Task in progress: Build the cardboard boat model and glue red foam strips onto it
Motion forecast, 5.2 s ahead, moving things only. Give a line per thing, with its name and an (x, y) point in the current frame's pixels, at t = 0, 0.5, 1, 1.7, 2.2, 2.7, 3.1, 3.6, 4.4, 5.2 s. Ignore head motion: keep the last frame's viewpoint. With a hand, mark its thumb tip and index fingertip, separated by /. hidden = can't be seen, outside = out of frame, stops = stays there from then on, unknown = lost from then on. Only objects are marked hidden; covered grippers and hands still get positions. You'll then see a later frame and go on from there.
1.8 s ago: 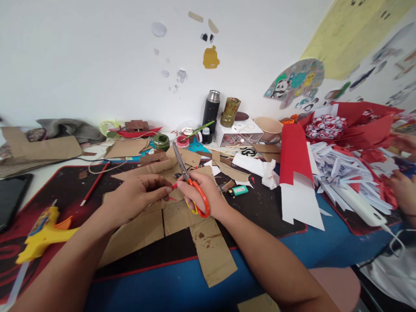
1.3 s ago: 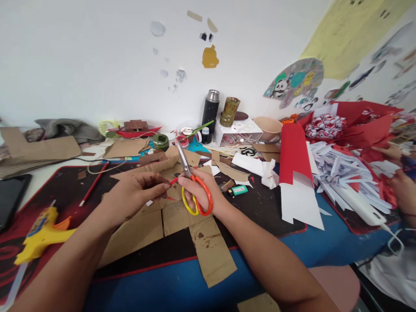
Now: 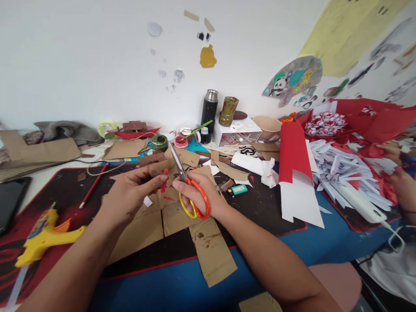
scissors with orange and yellow handles: (186, 180) (184, 183) (185, 183) (187, 178) (183, 178) (174, 188) (178, 185) (180, 187) (180, 188) (179, 183)
small red foam strip with white backing: (165, 179) (172, 175) (169, 189) (172, 185) (158, 167) (148, 162) (150, 161) (164, 170) (163, 172) (146, 160)
left hand: (170, 176)/(160, 185) (177, 179)/(171, 184) (170, 191)/(162, 196) (170, 186)/(166, 196) (156, 171)/(149, 176) (147, 166)/(143, 170) (149, 166)/(142, 171) (164, 173)/(158, 184) (164, 174)/(156, 184) (146, 164)/(141, 171)
right hand: (167, 185)/(176, 186) (165, 192)/(173, 190) (167, 190)/(176, 191) (170, 184)/(178, 185) (169, 180)/(175, 187) (174, 193)/(159, 195) (165, 187)/(171, 196) (164, 190)/(175, 199) (163, 193)/(176, 201) (164, 184)/(179, 195)

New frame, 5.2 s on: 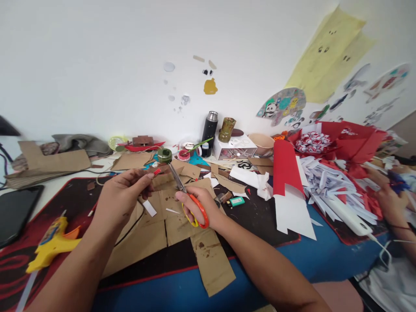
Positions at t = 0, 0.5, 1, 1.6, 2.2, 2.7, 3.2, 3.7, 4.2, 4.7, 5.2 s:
scissors with orange and yellow handles: (184, 192) (176, 212) (169, 214) stops
small red foam strip with white backing: (157, 172) (138, 164) (146, 167) (166, 185) (170, 198) (170, 201) (167, 201) (170, 196) stops
red and brown cardboard boat model: (158, 174) (158, 174) (158, 174) (158, 174) (158, 174) (157, 177) (159, 167) (164, 178) stops
left hand: (158, 175)/(151, 181) (135, 165)/(133, 172) (144, 169)/(142, 175) (169, 186)/(162, 197) (147, 178)/(145, 174) (144, 188)/(146, 193) (148, 178)/(148, 183) (150, 186)/(150, 190) (160, 184)/(157, 181) (171, 194)/(170, 196) (170, 195)/(170, 196)
right hand: (172, 194)/(183, 204) (165, 219)/(178, 210) (168, 206)/(172, 201) (165, 189)/(164, 186) (175, 197)/(175, 199) (173, 198)/(173, 203) (172, 200)/(171, 202) (174, 196)/(174, 197) stops

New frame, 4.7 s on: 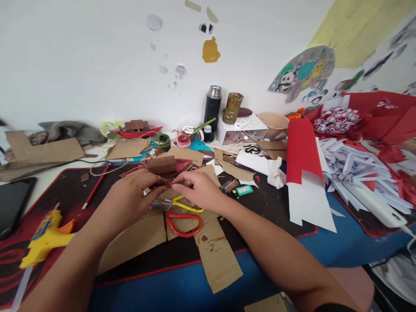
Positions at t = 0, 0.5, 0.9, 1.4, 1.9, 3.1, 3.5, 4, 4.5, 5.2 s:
small red foam strip with white backing: (169, 185) (168, 188) (167, 190) (168, 187) (170, 188) (161, 177) (165, 179) (162, 174) (169, 182) (168, 180)
left hand: (167, 185)/(168, 187) (166, 187)/(168, 187) (167, 190)/(168, 189) (167, 185)/(164, 191) (168, 189)/(166, 194) (162, 181)/(158, 186) (166, 183)/(161, 190) (161, 180)/(161, 181) (166, 182)/(167, 185) (169, 181)/(168, 185)
right hand: (171, 187)/(173, 189) (171, 187)/(172, 189) (172, 188)/(173, 189) (169, 187)/(174, 190) (172, 184)/(176, 189) (174, 186)/(177, 187) (177, 185)/(180, 185) (176, 179)/(175, 181) (171, 182)/(174, 186) (172, 182)/(176, 187)

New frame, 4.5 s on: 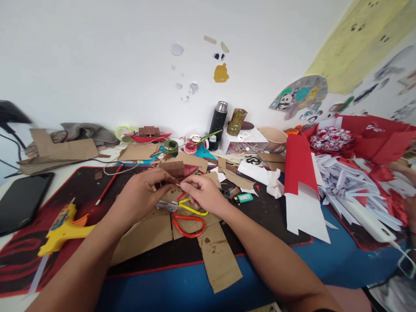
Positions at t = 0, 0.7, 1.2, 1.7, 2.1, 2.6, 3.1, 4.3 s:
small red foam strip with white backing: (178, 185) (178, 182) (165, 173) (187, 280) outside (127, 208) (111, 158) (156, 172)
yellow hot glue gun: (62, 229) (62, 229) (62, 229) (62, 229) (63, 231) (63, 202) (168, 192) (203, 179)
left hand: (177, 184)/(177, 186) (180, 183)/(177, 187) (165, 170)/(161, 176) (174, 274)/(177, 295) (152, 304)/outside unknown
right hand: (180, 184)/(181, 189) (180, 185)/(184, 190) (176, 187)/(181, 193) (73, 247)/(93, 219) (61, 255)/(82, 232) (44, 222)/(71, 216) (160, 202)/(156, 211) (201, 178)/(195, 189)

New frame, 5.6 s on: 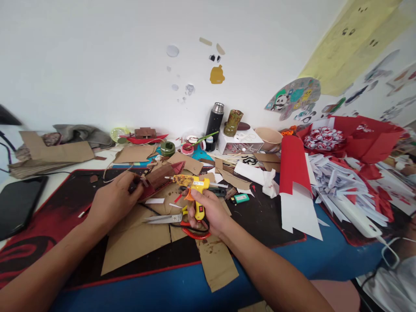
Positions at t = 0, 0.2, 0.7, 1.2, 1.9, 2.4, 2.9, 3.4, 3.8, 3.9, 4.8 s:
red and brown cardboard boat model: (159, 178) (158, 177) (160, 176) (146, 173) (132, 175) (136, 175) (139, 178) stops
yellow hot glue gun: (195, 186) (193, 187) (196, 186) (195, 186) (177, 172) stops
left hand: (141, 182)/(140, 184) (137, 187)/(136, 187) (145, 184)/(150, 170) (133, 173)/(136, 172) (122, 179)/(126, 178) (131, 182)/(132, 184) (138, 182)/(136, 185) (139, 185)/(139, 186) stops
right hand: (192, 188)/(186, 197) (190, 189)/(184, 196) (192, 187)/(187, 195) (192, 188)/(190, 197) (169, 174)/(170, 184) (167, 176)/(176, 191) stops

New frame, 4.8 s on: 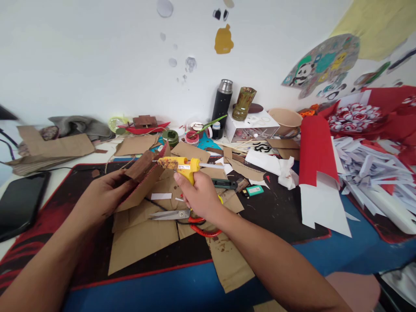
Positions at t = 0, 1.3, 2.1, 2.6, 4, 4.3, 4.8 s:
yellow hot glue gun: (183, 167) (183, 167) (179, 170) (179, 170) (174, 176) (175, 174) (177, 172)
right hand: (172, 172)/(182, 187) (173, 173)/(184, 188) (169, 177)/(183, 193) (169, 177)/(182, 194) (165, 184)/(182, 197) (165, 182)/(181, 197) (168, 180)/(182, 195)

